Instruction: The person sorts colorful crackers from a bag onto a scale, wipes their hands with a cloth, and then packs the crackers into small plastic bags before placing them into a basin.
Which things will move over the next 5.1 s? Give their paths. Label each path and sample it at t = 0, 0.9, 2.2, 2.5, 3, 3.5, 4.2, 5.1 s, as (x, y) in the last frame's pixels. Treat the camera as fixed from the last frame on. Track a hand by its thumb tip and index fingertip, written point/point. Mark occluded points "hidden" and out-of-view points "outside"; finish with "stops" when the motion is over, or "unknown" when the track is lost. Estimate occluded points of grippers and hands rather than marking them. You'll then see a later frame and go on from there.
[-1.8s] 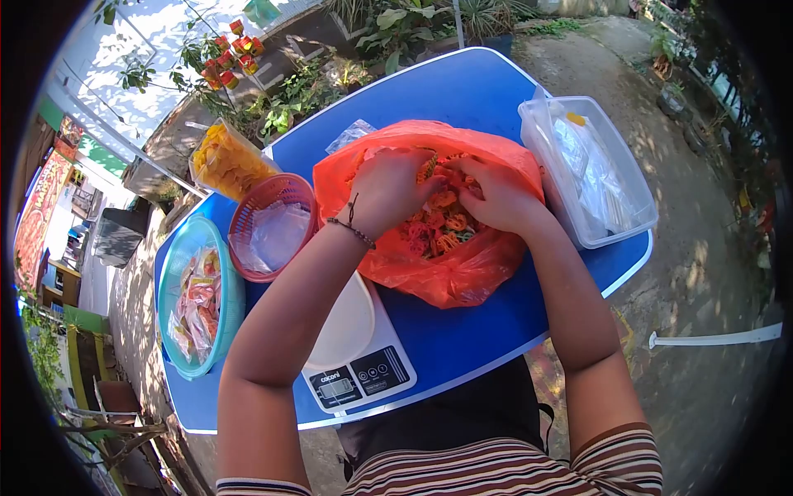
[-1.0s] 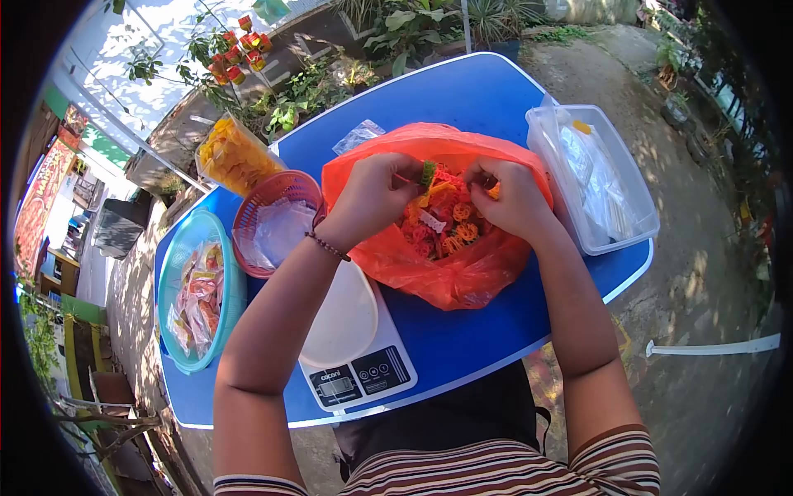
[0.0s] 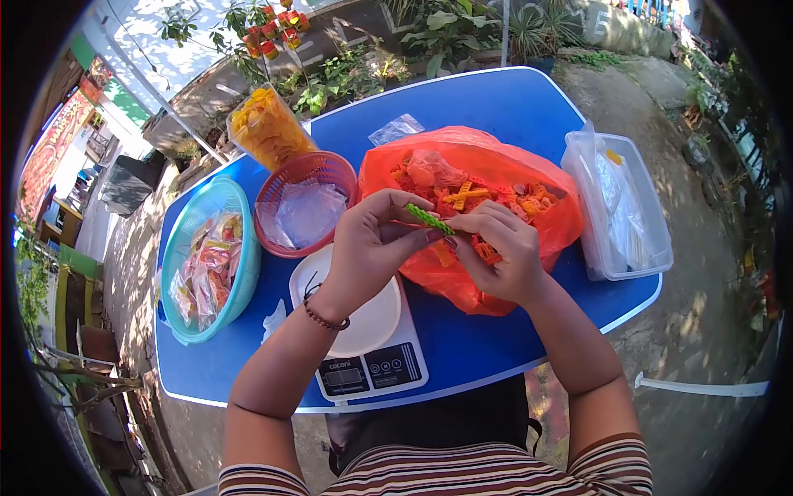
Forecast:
green lattice cracker: (429, 219) (378, 294) stops
yellow lattice cracker: hidden hidden (467, 191) (438, 191) (433, 204) (326, 305) (314, 323) (314, 323)
red lattice cracker: hidden hidden hidden hidden hidden (353, 294) (334, 291) (334, 291)
orange lattice cracker: hidden hidden (522, 212) (509, 217) (477, 237) (377, 275) (277, 309) (277, 309)
left hand: (428, 237)/(426, 204) (413, 240)/(425, 219) (447, 197)/(452, 171) (440, 207)/(451, 189) (412, 206)/(402, 195) (316, 276)/(320, 259) (266, 267)/(255, 252) (273, 269)/(275, 257)
right hand: (459, 241)/(453, 225) (500, 206)/(488, 186) (507, 191)/(501, 186) (496, 198)/(488, 193) (473, 207)/(465, 203) (376, 293)/(366, 283) (319, 261)/(315, 258) (308, 233)/(313, 231)

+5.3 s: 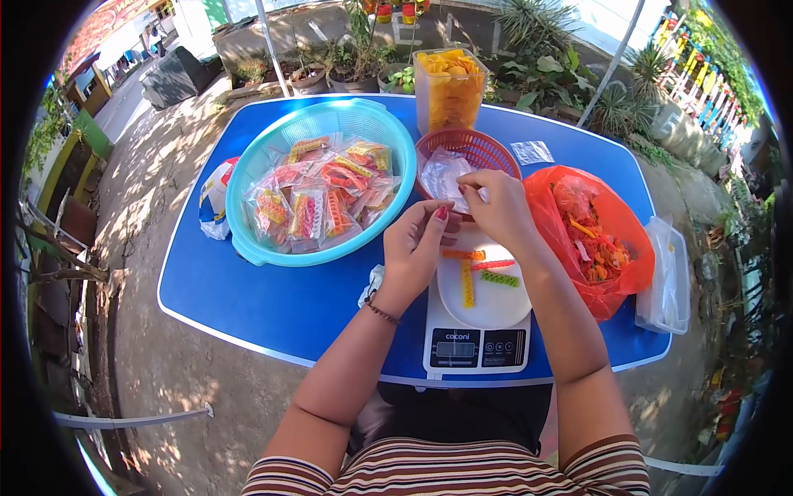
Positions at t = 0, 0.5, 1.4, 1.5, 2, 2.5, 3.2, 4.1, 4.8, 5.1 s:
yellow lattice cracker: (467, 283) (467, 283) (467, 283) (467, 283) (467, 283) (467, 283) (485, 291) (506, 249) (448, 239) (455, 243)
red lattice cracker: (493, 264) (493, 264) (497, 254) (508, 244) (532, 239) (466, 257) (458, 248) (486, 269) (454, 246) (462, 248)
orange lattice cracker: (463, 254) (463, 254) (463, 254) (463, 254) (463, 254) (463, 254) (463, 254) hidden hidden (482, 267)
small clear plastic bag: (463, 196) (457, 234) (462, 241) (464, 242) (474, 254) (475, 255) (464, 237) (479, 257) (450, 232) (460, 238)
left hand: (441, 211)/(452, 205) (448, 214)/(458, 209) (471, 245)/(462, 226) (476, 251)/(465, 228) (484, 266)/(475, 241) (490, 266)/(489, 245) (453, 224)/(465, 223) (484, 256)/(491, 240) (430, 215)/(452, 223) (443, 221)/(459, 219)
right hand: (463, 190)/(458, 185) (483, 264)/(481, 256) (503, 258)/(503, 250) (512, 250)/(514, 241) (553, 238)/(556, 228) (509, 265)/(511, 249) (477, 283)/(489, 270) (510, 256)/(517, 246) (476, 285)/(470, 269) (484, 279)/(484, 275)

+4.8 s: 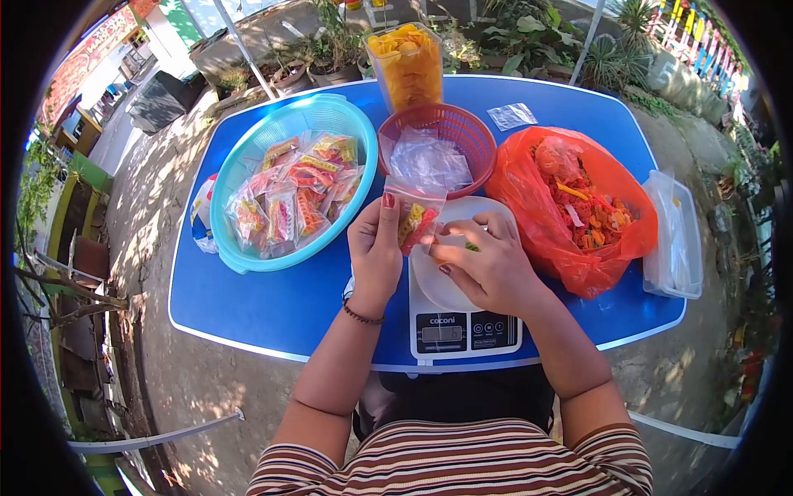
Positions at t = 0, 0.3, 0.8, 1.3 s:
yellow lattice cracker: (410, 223) (419, 226) (443, 233) (452, 243)
red lattice cracker: (420, 229) (430, 230) (448, 239) (455, 248)
orange lattice cracker: hidden (452, 247) (500, 193) (486, 212)
small clear plastic bag: (414, 216) (426, 220) (445, 225) (448, 233)
left hand: (389, 201)/(417, 206) (404, 205)/(425, 200) (435, 223)/(436, 210) (446, 239)/(444, 214)
right hand: (451, 267)/(442, 250) (460, 259)/(459, 255) (517, 207)/(519, 193) (513, 213)/(509, 196)

